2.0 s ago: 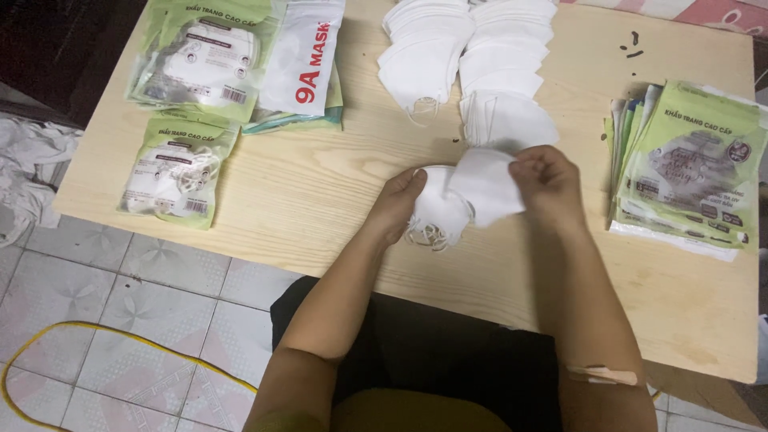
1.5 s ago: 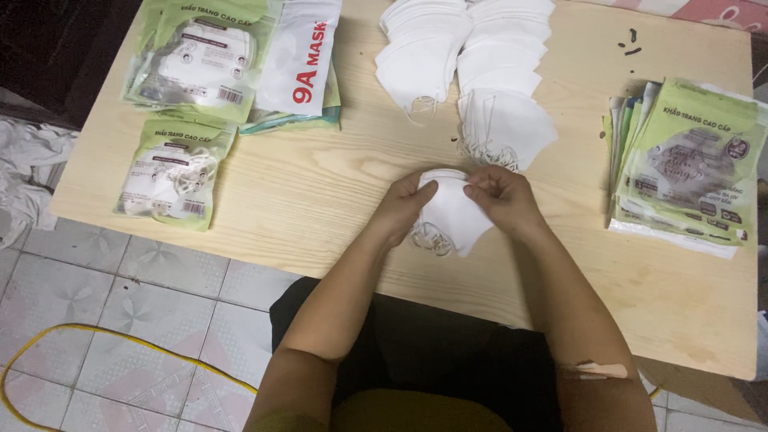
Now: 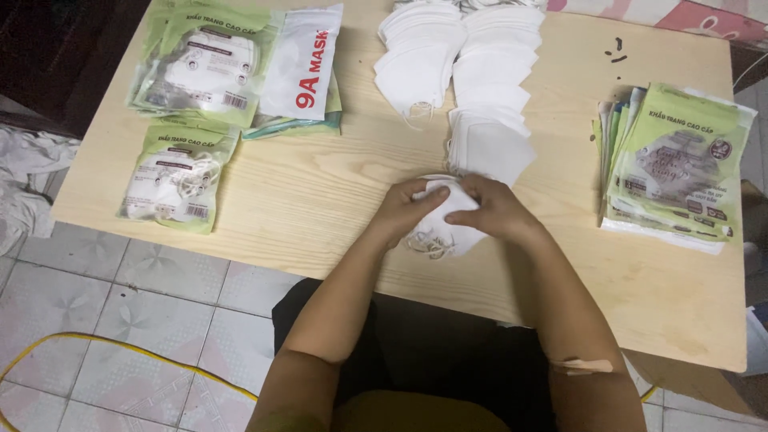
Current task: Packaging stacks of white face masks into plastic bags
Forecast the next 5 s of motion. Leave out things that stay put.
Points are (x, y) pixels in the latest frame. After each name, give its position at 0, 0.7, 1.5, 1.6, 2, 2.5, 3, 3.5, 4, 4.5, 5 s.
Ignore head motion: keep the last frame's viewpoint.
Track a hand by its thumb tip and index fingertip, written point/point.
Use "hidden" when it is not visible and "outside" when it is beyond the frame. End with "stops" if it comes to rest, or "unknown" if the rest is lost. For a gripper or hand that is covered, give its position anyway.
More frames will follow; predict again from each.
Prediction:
stack of white face masks: (446, 218) (451, 215) (451, 207) (451, 208) (448, 212) (447, 210) (433, 208) (449, 204) (442, 207) stops
left hand: (451, 188)/(449, 185) (438, 187)/(441, 185) (422, 165)/(436, 172) (435, 174)/(441, 175) (433, 181)/(437, 183) (429, 176)/(436, 170) (418, 175)/(427, 169) (414, 168)/(426, 166) (413, 173)/(424, 175) (417, 172)/(426, 173) (420, 174)/(430, 177)
right hand: (444, 215)/(457, 197) (502, 168)/(532, 135) (475, 185)/(484, 181) (469, 189)/(478, 184) (496, 168)/(534, 135) (510, 157)/(523, 145) (526, 158)/(534, 139) (471, 182)/(476, 168) (502, 170)/(504, 160) (493, 177)/(494, 172) (490, 180)/(494, 171)

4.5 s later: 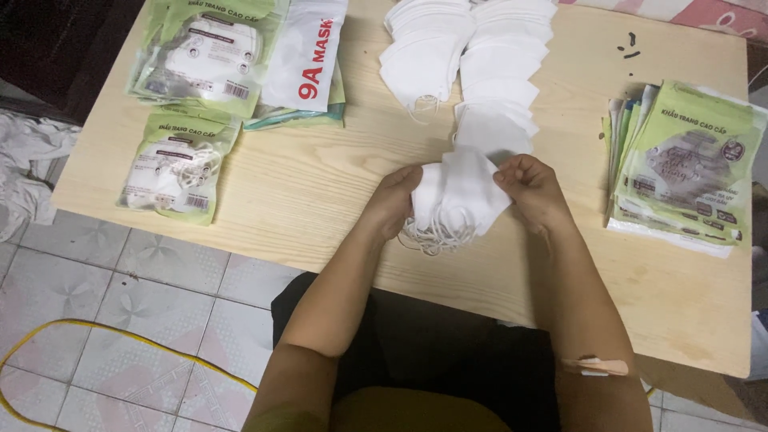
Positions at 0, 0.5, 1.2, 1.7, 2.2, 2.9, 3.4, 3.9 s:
stack of white face masks: (449, 205) (446, 209) (437, 207) (446, 210) (448, 216) (431, 218) (447, 211) (445, 213)
left hand: (421, 169)/(431, 169) (425, 170)/(434, 173) (425, 168)/(431, 170) (437, 174)/(435, 165) (428, 190)/(447, 188) (427, 184)/(443, 178) (433, 171)/(438, 179) (433, 156)/(441, 170)
right hand: (499, 174)/(501, 170) (497, 178)/(501, 169) (519, 163)/(515, 155) (476, 183)/(475, 178) (492, 154)/(525, 120) (495, 181)/(507, 167) (478, 182)/(486, 175) (466, 186)/(474, 182)

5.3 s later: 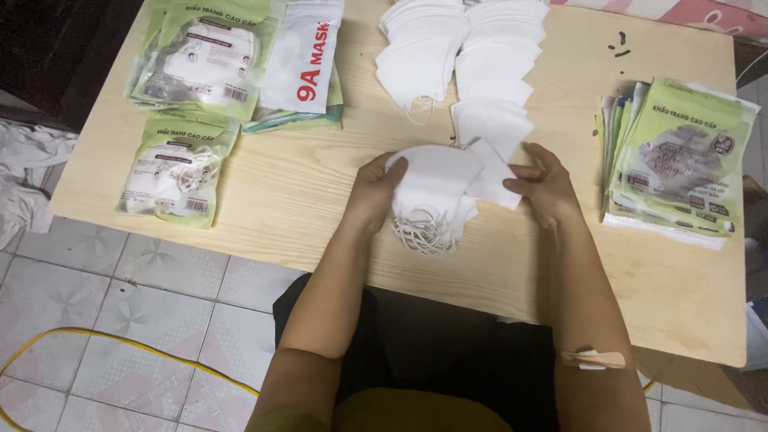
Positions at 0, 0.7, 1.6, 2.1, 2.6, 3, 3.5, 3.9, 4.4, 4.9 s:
stack of white face masks: (432, 196) (432, 198) (443, 207) (442, 211) (442, 216) (442, 213) (433, 214) (443, 208) (443, 212) (433, 203)
left hand: (403, 159)/(413, 155) (403, 159)/(414, 156) (426, 175)/(434, 167) (423, 185)/(428, 165) (421, 194)/(439, 196) (417, 190)/(437, 186) (418, 155)/(431, 178) (425, 174)/(431, 179) (428, 184)/(428, 179) (413, 169)/(426, 161)
right hand: (504, 183)/(531, 148) (543, 156)/(541, 144) (462, 181)/(459, 166) (487, 144)/(516, 113) (519, 150)/(523, 143) (502, 157)/(521, 143) (499, 166)/(502, 157) (492, 163)/(490, 161) (508, 145)/(519, 133) (543, 155)/(551, 141)

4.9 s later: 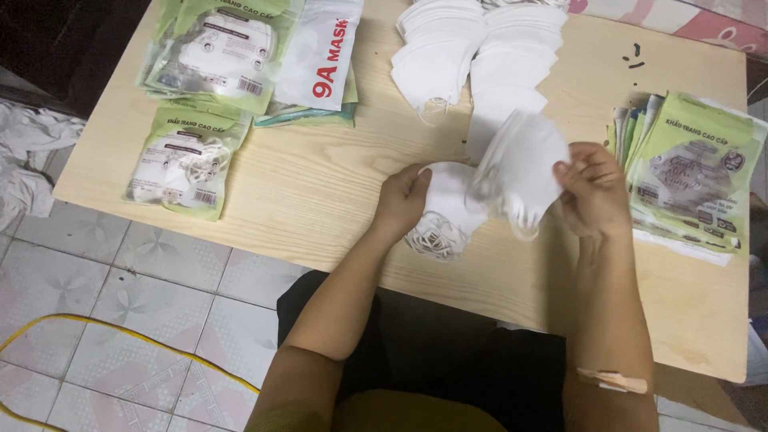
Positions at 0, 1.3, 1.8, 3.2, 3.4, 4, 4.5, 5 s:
stack of white face masks: (444, 209) (453, 211) (442, 211) (455, 216) (452, 221) (445, 217) (454, 215) (459, 206)
small pile of white face masks: (492, 132) (492, 132) (492, 132) (492, 132) (489, 140) (475, 199) hidden hidden
left hand: (426, 174)/(438, 166) (434, 171)/(443, 174) (428, 172)/(439, 175) (435, 190)/(437, 155) (432, 197)/(450, 189) (433, 157)/(442, 182) (440, 175)/(444, 181) (430, 169)/(443, 164)
right hand: (558, 166)/(567, 152) (490, 198)/(499, 190) (533, 182)/(539, 173) (502, 140)/(529, 116) (508, 142)/(524, 127) (495, 194)/(500, 177) (477, 204)/(480, 195) (486, 183)/(488, 180)

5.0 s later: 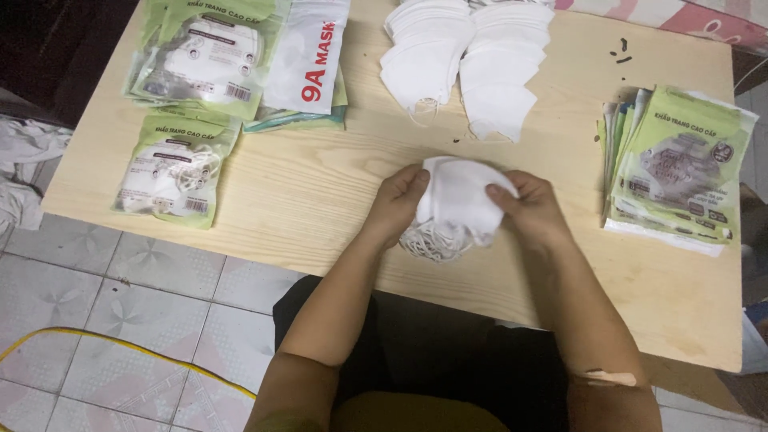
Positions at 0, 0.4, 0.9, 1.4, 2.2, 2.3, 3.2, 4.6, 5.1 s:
stack of white face masks: (456, 206) (445, 204) (443, 198) (444, 200) (440, 211) (443, 211) (444, 220) stops
fanned pile of white face masks: (503, 70) (503, 70) (499, 53) (502, 60) (512, 146) (512, 141) (513, 127) stops
left hand: (425, 170)/(438, 164) (416, 166)/(429, 163) (417, 170)/(425, 166) (421, 173)/(432, 169) (407, 181)/(416, 171) (412, 181)/(421, 174) (427, 196)/(431, 193) (422, 191)/(434, 192) (417, 183)/(430, 187)
right hand: (482, 183)/(484, 179) (497, 117)/(517, 97) (516, 61)/(542, 43) (504, 63)/(551, 44) (505, 175)/(524, 143) (502, 178)/(516, 152) (550, 161)/(555, 155) (536, 159)/(555, 146) (474, 201)/(477, 187)

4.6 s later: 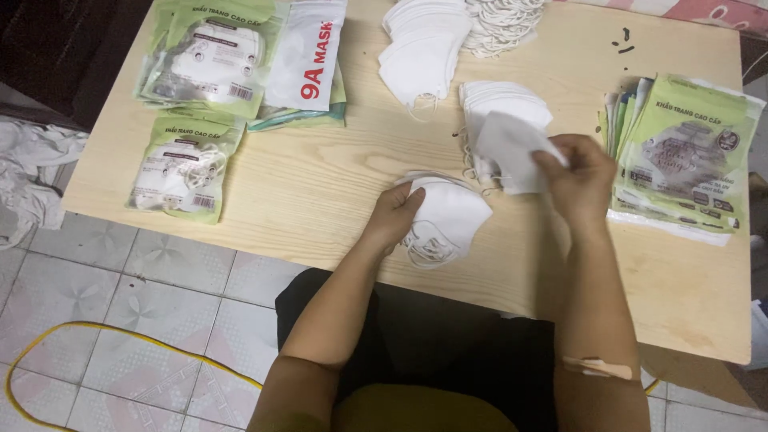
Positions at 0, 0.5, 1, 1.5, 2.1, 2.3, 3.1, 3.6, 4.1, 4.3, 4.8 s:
stack of white face masks: (445, 217) (449, 218) (447, 219) (435, 212) (440, 216) (437, 206) (401, 178) (443, 208) (433, 207) (451, 210) (450, 212)
left hand: (422, 187)/(434, 189) (416, 179)/(430, 183) (414, 173)/(432, 182) (412, 180)/(420, 178) (418, 174)/(429, 181) (411, 179)/(415, 170) (371, 158)/(376, 150) (421, 184)/(426, 175) (420, 182)/(429, 175) (422, 183)/(432, 175) (429, 188)/(435, 176)
right hand: (535, 153)/(553, 139) (473, 196)/(477, 182) (464, 199)/(468, 189) (526, 199)/(514, 167) (460, 193)/(456, 173) (477, 164)/(476, 154) (486, 199)/(509, 148) (508, 169)/(522, 149) (519, 185)/(533, 160) (481, 191)/(486, 178) (477, 192)/(480, 184)

